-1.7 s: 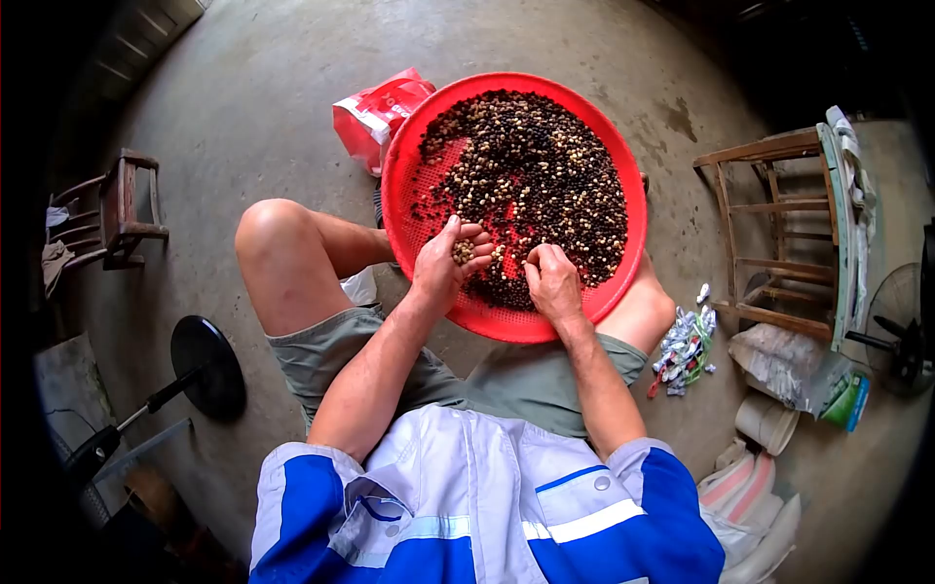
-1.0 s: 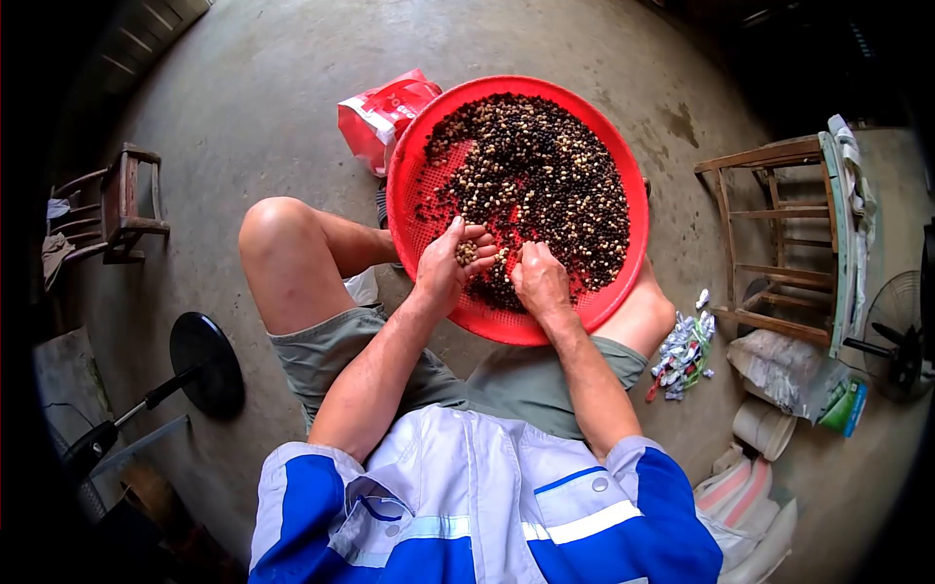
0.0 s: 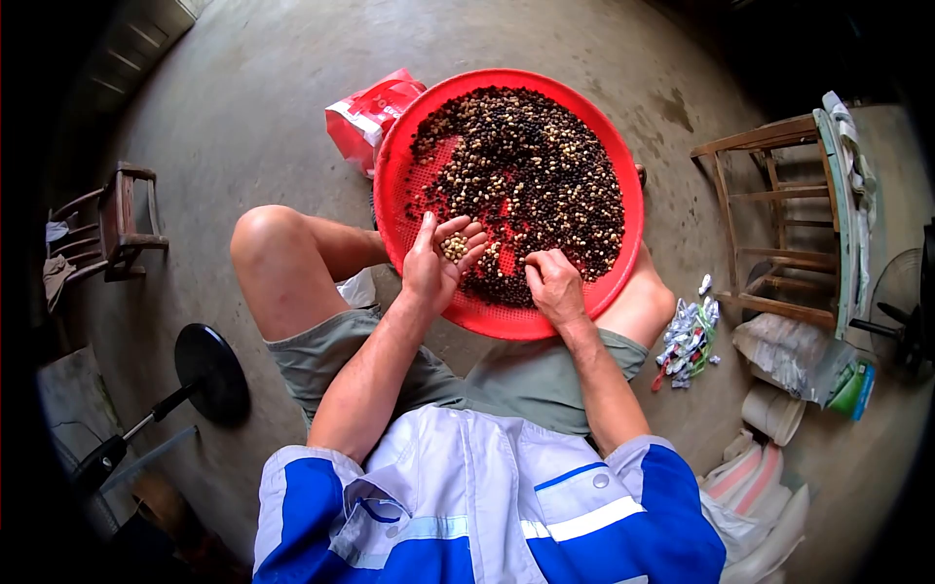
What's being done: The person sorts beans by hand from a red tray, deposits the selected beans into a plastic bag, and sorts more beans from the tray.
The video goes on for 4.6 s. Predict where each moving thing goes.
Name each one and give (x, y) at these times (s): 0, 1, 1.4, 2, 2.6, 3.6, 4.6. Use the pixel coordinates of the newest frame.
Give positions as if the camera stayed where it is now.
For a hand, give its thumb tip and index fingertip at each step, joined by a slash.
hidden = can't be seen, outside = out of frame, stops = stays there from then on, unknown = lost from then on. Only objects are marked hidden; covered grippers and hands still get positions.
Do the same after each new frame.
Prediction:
right hand: (531, 264)/(530, 259) (527, 260)/(533, 257) (502, 273)/(505, 267) (504, 269)/(501, 267) (516, 263)/(522, 262) (561, 282)/(562, 279) (513, 276)/(515, 271)

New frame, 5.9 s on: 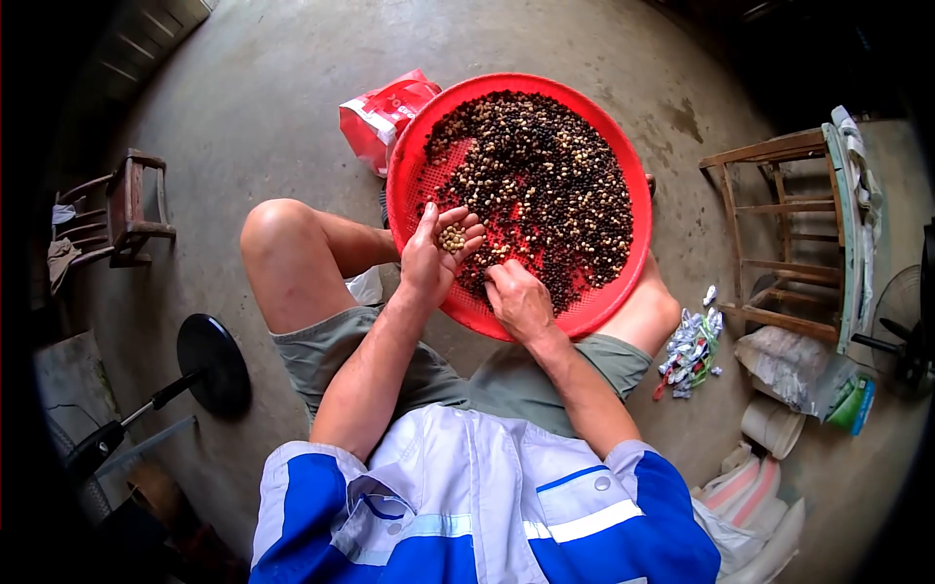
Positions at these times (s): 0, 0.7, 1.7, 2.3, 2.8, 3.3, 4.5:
handful of pale beans: (451, 238) (456, 239) (454, 239) (473, 252) (464, 246) (461, 245) (470, 250)
left hand: (426, 205)/(464, 209) (431, 206)/(467, 212) (430, 205)/(467, 212) (453, 215)/(489, 227) (442, 211)/(477, 220) (440, 210)/(475, 219) (452, 214)/(484, 226)
right hand: (492, 284)/(494, 277) (506, 274)/(509, 270) (494, 268)/(495, 263) (492, 254)/(494, 242) (540, 255)/(541, 249) (540, 265)/(541, 262) (510, 249)/(512, 244)

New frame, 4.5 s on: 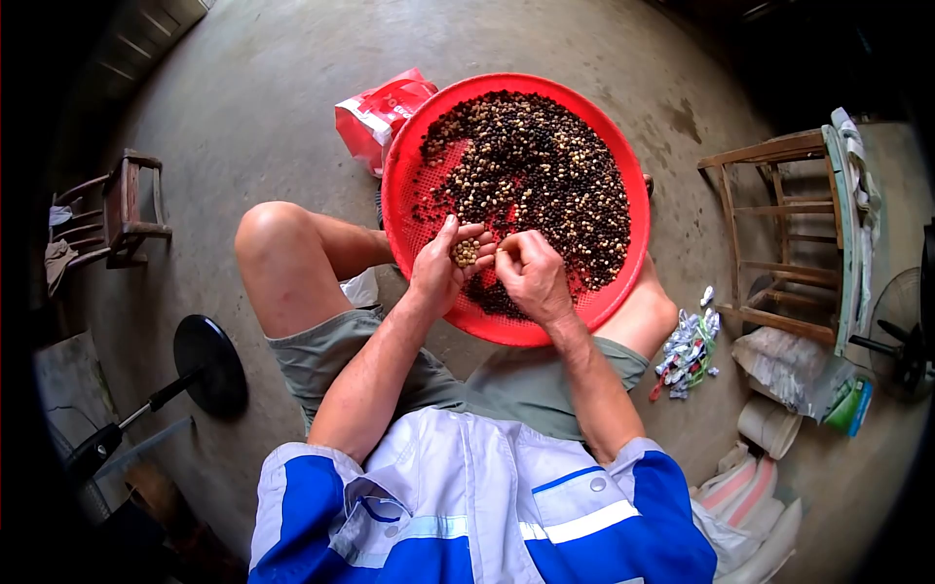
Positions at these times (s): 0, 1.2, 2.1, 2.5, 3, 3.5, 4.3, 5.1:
handful of pale beans: (466, 253) (457, 245) (465, 250) (462, 248) (458, 248) (458, 246) (462, 248) (448, 236)
left hand: (448, 217)/(480, 228) (437, 211)/(470, 220) (446, 214)/(478, 226) (441, 214)/(475, 224) (438, 213)/(472, 222) (439, 211)/(472, 221) (442, 213)/(477, 223) (422, 205)/(459, 209)
right hand: (506, 252)/(509, 248) (516, 262)/(521, 261) (504, 251)/(506, 246) (523, 250)/(523, 244) (521, 263)/(524, 264) (503, 258)/(505, 252) (494, 248)/(494, 240) (530, 314)/(508, 293)

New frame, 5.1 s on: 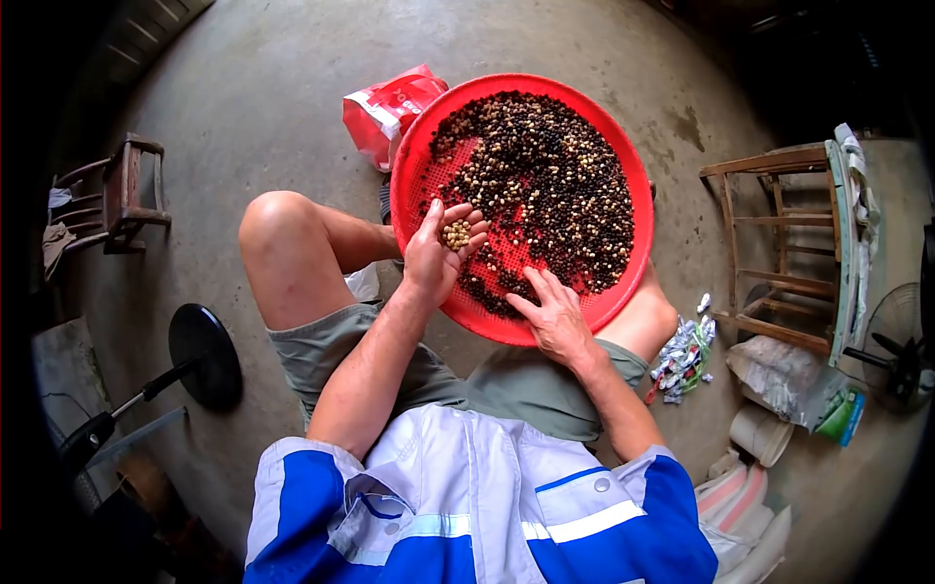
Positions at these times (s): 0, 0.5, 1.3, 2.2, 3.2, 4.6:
left hand: (432, 201)/(468, 207) (434, 204)/(469, 211) (436, 202)/(471, 209) (449, 207)/(483, 218) (442, 205)/(475, 213) (439, 204)/(473, 211)
right hand: (534, 315)/(512, 293) (540, 279)/(538, 272) (520, 262)/(524, 258) (496, 247)/(500, 243) (494, 270)/(499, 265) (481, 281)/(487, 277)

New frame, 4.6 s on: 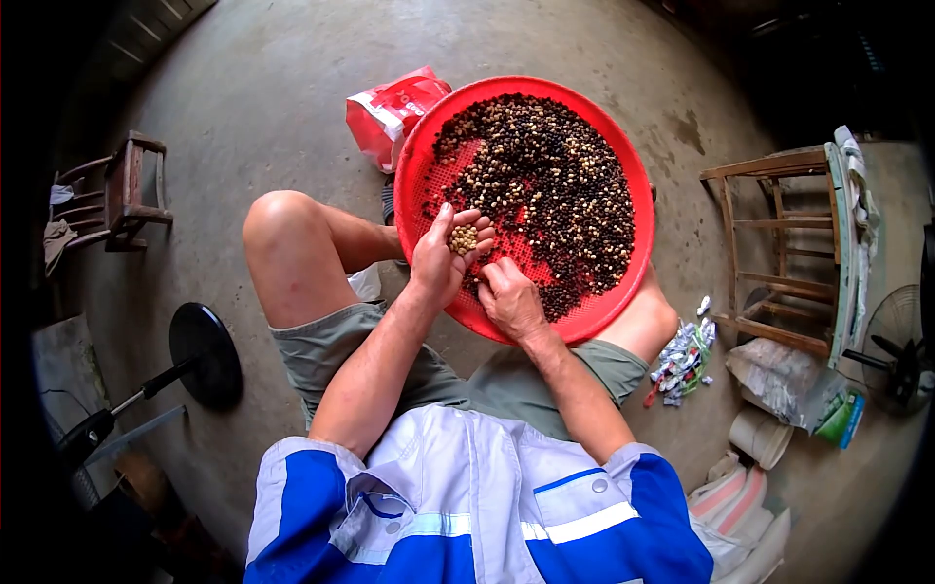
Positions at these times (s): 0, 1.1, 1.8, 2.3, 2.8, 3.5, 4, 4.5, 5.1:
handful of pale beans: (463, 238) (467, 241) (450, 227) (462, 235) (421, 192) (435, 210) (423, 206) (442, 213) (436, 209)
left hand: (442, 205)/(476, 212) (448, 207)/(483, 215) (426, 196)/(461, 196) (439, 200)/(474, 206) (388, 156)/(437, 154) (409, 172)/(453, 176) (396, 171)/(440, 170) (418, 175)/(459, 180) (411, 174)/(452, 177)
right hand: (483, 282)/(489, 277) (489, 250)/(494, 241) (492, 247)/(498, 245) (489, 236)/(490, 222) (484, 267)/(481, 245) (516, 307)/(505, 299) (453, 263)/(446, 251) (536, 304)/(529, 299) (479, 251)/(483, 244)

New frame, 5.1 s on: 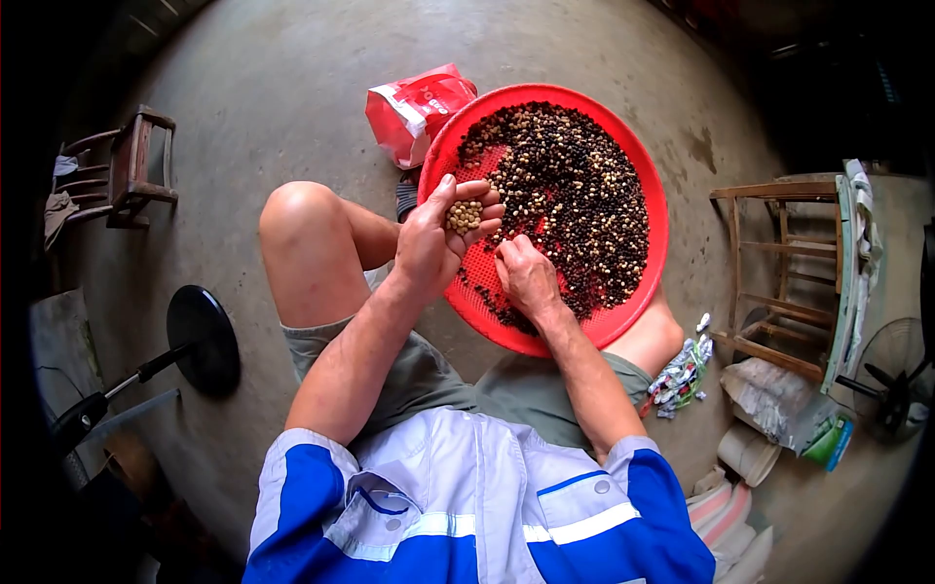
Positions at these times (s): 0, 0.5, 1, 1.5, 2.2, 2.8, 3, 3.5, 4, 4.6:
handful of pale beans: (465, 216) (467, 221) (469, 222) (499, 251) (456, 207) (463, 212) (466, 214) (463, 212) (477, 221) (473, 219)
left hand: (443, 179)/(483, 185) (451, 182)/(488, 190) (453, 183)/(490, 194) (476, 202)/(522, 225) (425, 169)/(473, 172) (435, 173)/(479, 178) (439, 176)/(483, 183) (437, 174)/(480, 179) (455, 181)/(495, 191) (451, 180)/(491, 188)
right hand: (498, 258)/(503, 252) (499, 259)/(501, 253) (530, 263)/(532, 264) (526, 249)/(524, 240) (513, 210)/(506, 180) (527, 307)/(516, 281) (537, 308)/(533, 285) (500, 297)/(492, 271) (549, 324)/(547, 308) (555, 270)/(559, 270)

